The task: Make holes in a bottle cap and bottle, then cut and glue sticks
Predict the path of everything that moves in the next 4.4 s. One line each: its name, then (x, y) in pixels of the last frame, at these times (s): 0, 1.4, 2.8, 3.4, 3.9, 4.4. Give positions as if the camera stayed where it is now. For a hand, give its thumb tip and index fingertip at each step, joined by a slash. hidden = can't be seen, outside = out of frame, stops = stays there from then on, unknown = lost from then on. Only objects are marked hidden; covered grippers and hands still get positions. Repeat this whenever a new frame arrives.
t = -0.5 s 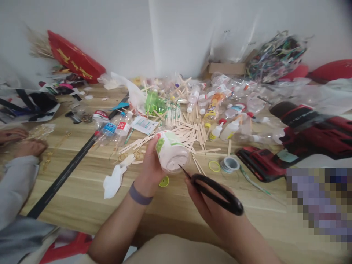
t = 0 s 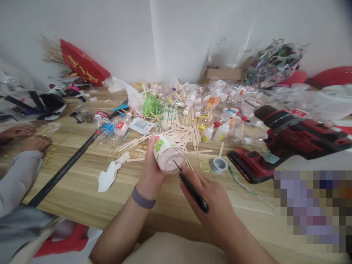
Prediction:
clear plastic bottle with white, green and pink label: (168, 154) (165, 154) hidden (160, 154) (157, 155) (157, 154)
black scissors with large loop handles: (191, 188) (190, 169) (181, 172) (190, 176) (189, 176) (186, 172)
right hand: (186, 179)/(178, 170) (184, 167)/(184, 175) (178, 169)/(178, 175) (173, 162)/(171, 174) stops

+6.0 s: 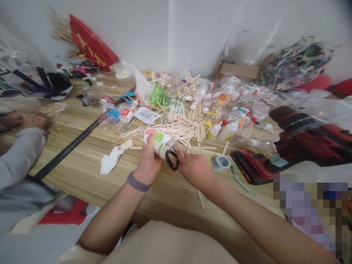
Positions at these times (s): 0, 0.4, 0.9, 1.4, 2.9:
black scissors with large loop handles: (175, 159) (175, 159) (189, 162) (188, 165) (197, 170)
right hand: (169, 154)/(173, 160) (175, 155)/(173, 160) (174, 152)/(172, 162) (175, 148)/(169, 159) (181, 150)/(178, 163)

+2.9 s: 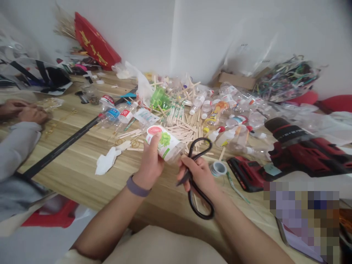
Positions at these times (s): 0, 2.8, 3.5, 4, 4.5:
clear plastic bottle with white, green and pink label: (165, 144) (158, 138) (178, 147) (179, 152) (175, 152)
black scissors with large loop handles: (195, 175) (229, 196) (239, 197) (224, 185) (197, 188)
left hand: (160, 130)/(162, 132) (149, 122)/(152, 122) (172, 137)/(176, 134) (176, 138)/(179, 137) (171, 137)/(171, 146)
right hand: (181, 154)/(177, 167) (203, 182)/(203, 197) (219, 184)/(212, 177) (203, 172)/(198, 160) (197, 179)/(191, 173)

